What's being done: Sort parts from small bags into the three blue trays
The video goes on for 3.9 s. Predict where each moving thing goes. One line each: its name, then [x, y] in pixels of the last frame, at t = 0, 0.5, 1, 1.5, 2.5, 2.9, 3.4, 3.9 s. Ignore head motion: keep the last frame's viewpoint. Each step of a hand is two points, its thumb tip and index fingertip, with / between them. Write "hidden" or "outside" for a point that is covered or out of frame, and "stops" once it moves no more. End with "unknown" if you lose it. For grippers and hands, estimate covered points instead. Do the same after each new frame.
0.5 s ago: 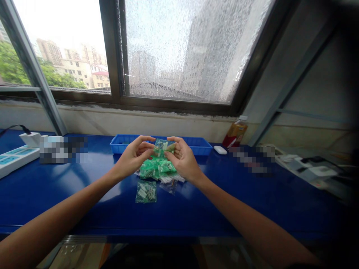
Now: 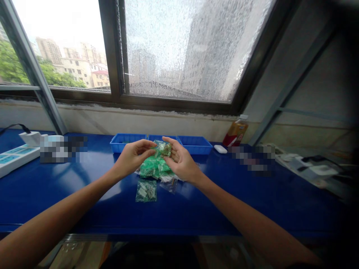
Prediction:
green bag of small parts: [163, 149] [159, 150] [160, 149] [159, 147] [158, 152] [161, 152] [155, 150] hidden
left hand: [156, 152]/[156, 147] [153, 149]/[152, 152] [154, 149]/[155, 147] [153, 152]/[156, 152] [155, 145]/[155, 150] [155, 154]/[156, 154] [153, 148]/[152, 145] [143, 147]/[138, 151]
right hand: [163, 158]/[161, 139] [164, 151]/[163, 151] [166, 147]/[166, 149] [166, 153]/[165, 155] [168, 157]/[159, 160] [165, 145]/[163, 158] [165, 156]/[154, 151] [172, 156]/[164, 160]

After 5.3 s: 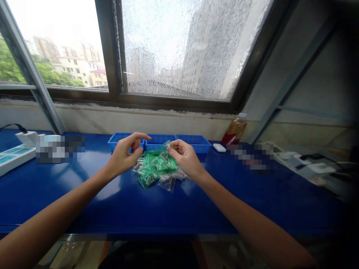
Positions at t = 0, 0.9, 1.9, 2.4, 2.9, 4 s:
left hand: [142, 148]/[149, 139] [152, 151]/[152, 150] [155, 155]/[159, 152] [152, 145]/[158, 156] [156, 158]/[156, 155] [156, 158]/[162, 155]
right hand: [167, 147]/[169, 149] [158, 156]/[157, 155] [167, 144]/[163, 161] [169, 150]/[165, 150] [166, 145]/[165, 160] [166, 147]/[165, 154]

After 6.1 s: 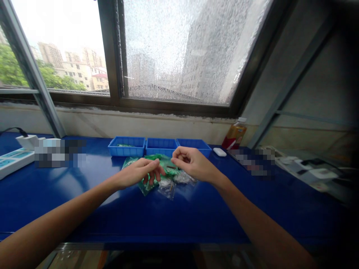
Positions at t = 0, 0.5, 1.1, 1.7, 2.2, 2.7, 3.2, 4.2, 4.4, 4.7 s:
small clear zip bag of parts: hidden [159, 157] [158, 157] [155, 150] [162, 155] [161, 157] [163, 159] [158, 161] [162, 161] [162, 163]
left hand: [161, 161]/[164, 176] [158, 159]/[156, 160] [154, 149]/[156, 160] [153, 154]/[151, 153] [161, 165]/[164, 165] [159, 167]/[163, 170] [157, 164]/[163, 166] [159, 158]/[160, 158] [164, 162]/[165, 161] [164, 166]/[167, 164]
right hand: [172, 159]/[174, 163] [163, 157]/[164, 164] [166, 161]/[158, 158] [159, 169]/[163, 171] [160, 159]/[169, 174] [157, 166]/[166, 173] [164, 154]/[162, 162] [161, 167]/[156, 164] [162, 168]/[159, 165] [163, 170]/[160, 170]

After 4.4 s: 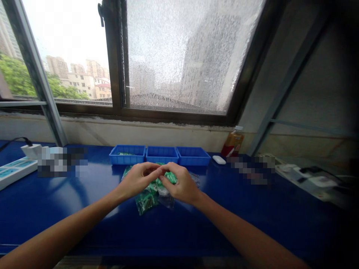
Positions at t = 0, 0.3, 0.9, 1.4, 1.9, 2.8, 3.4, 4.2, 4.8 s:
green bag of screws and wall plugs: [146, 202] [146, 202] [146, 202] [146, 202] [146, 202] [146, 202] [141, 189] [158, 166] [157, 169]
small clear zip bag of parts: [162, 170] [162, 172] [164, 162] [165, 162] [160, 163] [180, 150] hidden hidden hidden
left hand: [163, 171]/[165, 170] [164, 175]/[166, 173] [166, 188]/[170, 164] [163, 189]/[174, 174] [157, 162]/[158, 172] [156, 191]/[161, 182] [145, 181]/[154, 169] [156, 166]/[152, 165] [158, 171]/[160, 169]
right hand: [161, 177]/[159, 174] [163, 179]/[160, 179] [161, 175]/[161, 179] [168, 162]/[167, 172] [166, 170]/[156, 164] [184, 150]/[182, 152] [185, 154]/[182, 152] [163, 170]/[162, 170] [163, 163]/[158, 172]

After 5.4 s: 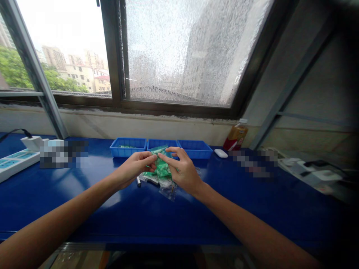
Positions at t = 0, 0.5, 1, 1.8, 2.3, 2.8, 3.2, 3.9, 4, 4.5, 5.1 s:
green bag of screws and wall plugs: [159, 153] [123, 142] [124, 147] [124, 147] [124, 147] [124, 147] [124, 147] hidden hidden hidden hidden
green bag of small parts: hidden [133, 164] [134, 163] [164, 153] [154, 151] [159, 158] [155, 154] [148, 147] [137, 136] [130, 147] [130, 147]
green bag of small parts: hidden hidden hidden hidden hidden hidden hidden hidden hidden [157, 161] [165, 157]
left hand: [159, 157]/[157, 164] [132, 142]/[120, 137] [134, 168]/[137, 160] [162, 168]/[163, 161] [152, 153]/[152, 156] [157, 158]/[157, 164] [153, 156]/[152, 154] [147, 146]/[145, 151] [136, 138]/[133, 136] [151, 161]/[152, 159] [156, 161]/[158, 162]
right hand: [170, 161]/[156, 156] [172, 157]/[173, 159] [169, 164]/[168, 165] [166, 156]/[164, 158] [164, 164]/[158, 158] [165, 160]/[161, 158] [162, 163]/[158, 161] [165, 163]/[156, 156] [165, 163]/[158, 156] [166, 161]/[162, 160] [170, 149]/[164, 160]

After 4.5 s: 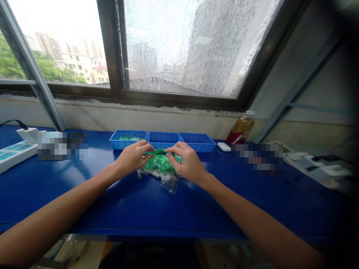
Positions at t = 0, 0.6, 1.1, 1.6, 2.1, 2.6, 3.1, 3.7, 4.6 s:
green bag of small parts: [159, 154] [167, 150] [159, 155] [162, 146] [148, 133] [130, 139] stops
small clear zip bag of parts: [131, 163] [131, 163] [131, 163] [131, 163] [131, 163] [136, 160] [143, 144] [161, 150] [187, 130]
left hand: [152, 154]/[153, 152] [158, 154]/[160, 156] [160, 148]/[157, 157] [162, 162]/[163, 160] [144, 137]/[142, 136] [137, 159]/[139, 156] [143, 148]/[140, 146] [157, 147]/[162, 155] [157, 157]/[158, 152]
right hand: [169, 155]/[164, 153] [173, 141]/[166, 153] [168, 161]/[161, 164] [165, 153]/[161, 157] [169, 157]/[161, 146] [165, 160]/[162, 155] [160, 164]/[158, 161] [170, 152]/[163, 149] [192, 135]/[188, 133]

